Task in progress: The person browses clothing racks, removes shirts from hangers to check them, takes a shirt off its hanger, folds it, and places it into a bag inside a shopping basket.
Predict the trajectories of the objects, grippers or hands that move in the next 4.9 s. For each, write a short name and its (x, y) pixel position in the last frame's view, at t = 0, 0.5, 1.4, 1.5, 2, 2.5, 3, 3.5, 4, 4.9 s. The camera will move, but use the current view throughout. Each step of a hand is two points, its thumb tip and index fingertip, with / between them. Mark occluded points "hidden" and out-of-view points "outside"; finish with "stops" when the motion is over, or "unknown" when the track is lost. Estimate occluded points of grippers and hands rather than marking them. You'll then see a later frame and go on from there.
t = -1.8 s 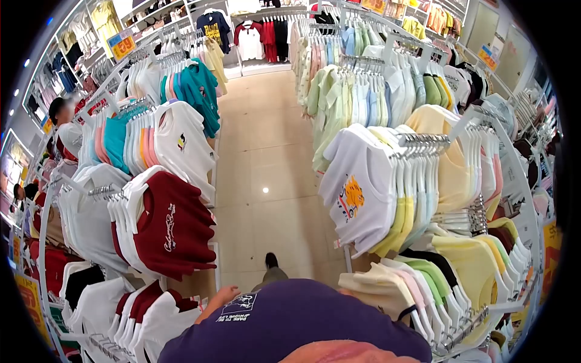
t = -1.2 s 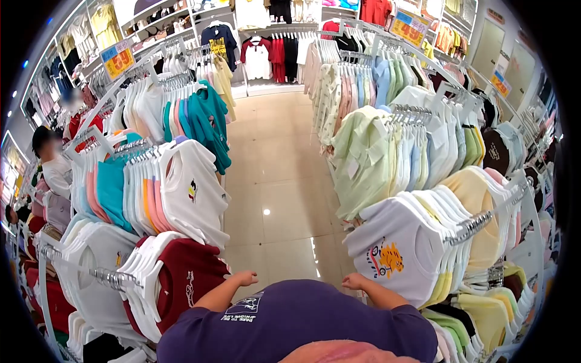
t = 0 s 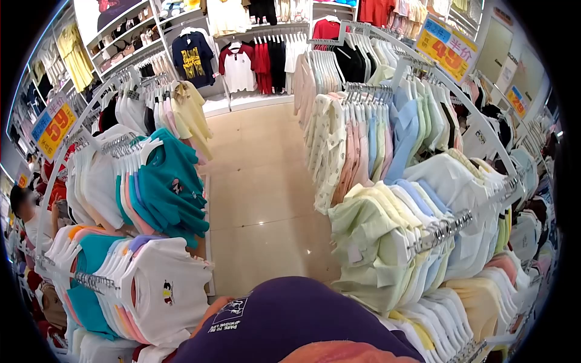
left hand: (239, 292)/(236, 289) (242, 255)/(241, 252) (228, 198)/(228, 200) (232, 191)/(232, 193) (247, 163)/(247, 165) (258, 157)/(257, 159) (240, 144)/(239, 145) (236, 130)/(235, 132) (228, 142)/(228, 145) (237, 123)/(238, 125)
right hand: (336, 293)/(338, 294) (319, 262)/(323, 264) (300, 205)/(303, 207) (299, 201)/(303, 205) (295, 174)/(298, 178) (293, 163)/(296, 166) (293, 151)/(295, 154) (296, 156)/(300, 160) (292, 146)/(294, 151) (292, 153)/(293, 156)

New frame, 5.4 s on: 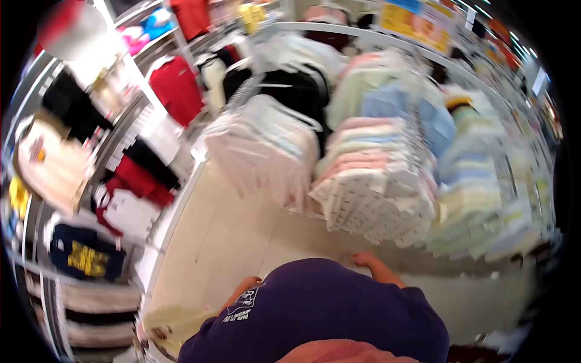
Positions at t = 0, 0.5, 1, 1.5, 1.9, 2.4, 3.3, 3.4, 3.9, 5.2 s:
left hand: (266, 283)/(262, 280) (309, 284)/(305, 280) (339, 289)/(335, 285) (355, 277)/(353, 274) (371, 260)/(368, 255) (391, 254)/(386, 249) (411, 268)/(409, 263) (424, 272)/(422, 267) (440, 276)/(438, 270) (472, 275)/(467, 272)
right hand: (350, 260)/(353, 262) (383, 296)/(385, 299) (390, 328)/(389, 333) (395, 325)/(393, 328) (411, 310)/(409, 313) (421, 304)/(419, 307) (427, 328)/(422, 330) (427, 334)/(423, 335) (434, 336)/(430, 338) (482, 325)/(478, 328)

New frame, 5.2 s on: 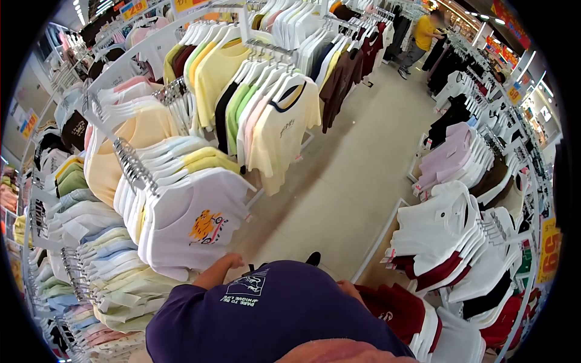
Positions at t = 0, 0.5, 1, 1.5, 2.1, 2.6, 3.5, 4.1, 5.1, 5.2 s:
left hand: (244, 266)/(239, 265) (297, 239)/(291, 236) (287, 225)/(281, 222) (306, 179)/(301, 180) (323, 161)/(318, 162) (356, 137)/(351, 141) (362, 101)/(357, 103) (370, 66)/(364, 61) (374, 46)/(367, 44) (375, 47)/(367, 44)
right hand: (334, 283)/(335, 285) (365, 250)/(364, 252) (370, 238)/(369, 240) (385, 207)/(387, 210) (396, 173)/(395, 177) (412, 153)/(411, 156) (412, 128)/(413, 131) (387, 52)/(387, 48) (384, 40)/(381, 37) (385, 40)/(383, 38)

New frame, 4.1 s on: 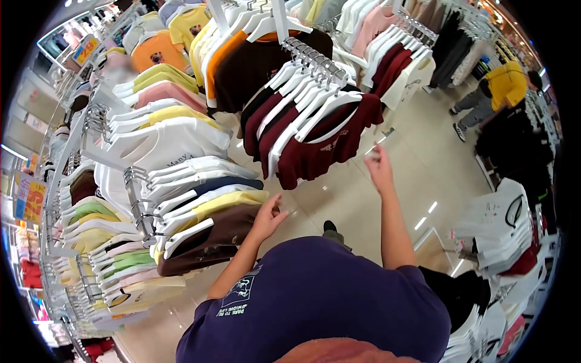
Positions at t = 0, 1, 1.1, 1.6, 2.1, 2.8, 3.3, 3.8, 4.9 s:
maroon T-shirt with white neck trim: (329, 147) (328, 159) (330, 161) (331, 165) (336, 163) (338, 167) (321, 153) stops
white plastic hanger: (334, 102) (332, 113) (333, 114) (334, 118) (339, 119) (340, 120) (334, 106) stops
left hand: (285, 214)/(281, 195) (299, 177)/(285, 166) (299, 178)/(285, 164) (298, 181)/(293, 172) (303, 187)/(299, 177) (303, 185)/(294, 171) (299, 190)/(272, 173) (298, 196)/(275, 177) (303, 185)/(279, 166)
right hand: (366, 159)/(375, 144) (372, 120)/(372, 109) (373, 123)/(372, 114) (374, 123)/(373, 111) (377, 124)/(376, 111) (381, 125)/(380, 114) (364, 108)/(369, 107) (352, 94)/(356, 96) (371, 113)/(372, 99)

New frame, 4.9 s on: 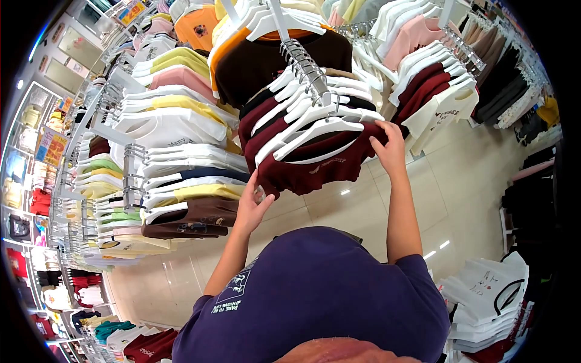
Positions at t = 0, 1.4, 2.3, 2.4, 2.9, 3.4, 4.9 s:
maroon T-shirt with white neck trim: (318, 168) (318, 174) (304, 165) (297, 167) (298, 173) (300, 175) (306, 164)
white plastic hanger: (324, 126) (329, 128) (352, 79) (349, 80) (340, 84) (346, 86) (283, 60)
left hand: (273, 197)/(258, 172) (267, 181)/(257, 166) (231, 173)/(235, 168) (225, 173)/(230, 169) (216, 173)/(224, 168) (218, 175)/(225, 171) (212, 135)/(205, 118)
right hand: (374, 139)/(379, 123) (377, 144)/(380, 134) (420, 133)/(424, 120) (417, 132)/(420, 119) (409, 135)/(413, 123) (413, 140)/(416, 127) (346, 196)/(348, 186)

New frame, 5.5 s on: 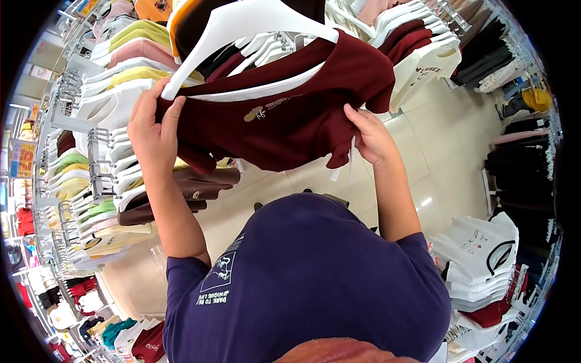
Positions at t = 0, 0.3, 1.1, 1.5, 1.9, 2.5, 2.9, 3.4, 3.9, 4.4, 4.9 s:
maroon T-shirt with white neck trim: (277, 116) (279, 113) (285, 113) (282, 118) (273, 125) (277, 132) (281, 121) (276, 125) (295, 143) (303, 152) (303, 159)
white plastic hanger: (254, 16) (255, 16) (261, 17) (261, 19) (263, 47) (301, 39) (320, 24) (321, 23) (306, 82) (318, 106) (318, 106)
left hand: (179, 97)/(168, 81) (184, 95)/(173, 79) (187, 99)/(177, 81) (185, 100)/(175, 82) (196, 109)/(189, 90) (215, 133)/(190, 88) (209, 130)/(218, 122) (203, 134)/(210, 127) (236, 164)/(226, 122) (258, 148)/(251, 129) (252, 146)/(253, 124)
right hand: (348, 105)/(341, 116) (344, 110)/(341, 107) (353, 100)/(350, 99) (345, 112)/(345, 111) (387, 113)/(391, 85) (383, 85)/(383, 67) (394, 85)/(392, 71) (394, 85)/(394, 71) (382, 102)/(380, 85) (371, 118)/(370, 93) (351, 100)/(351, 96)

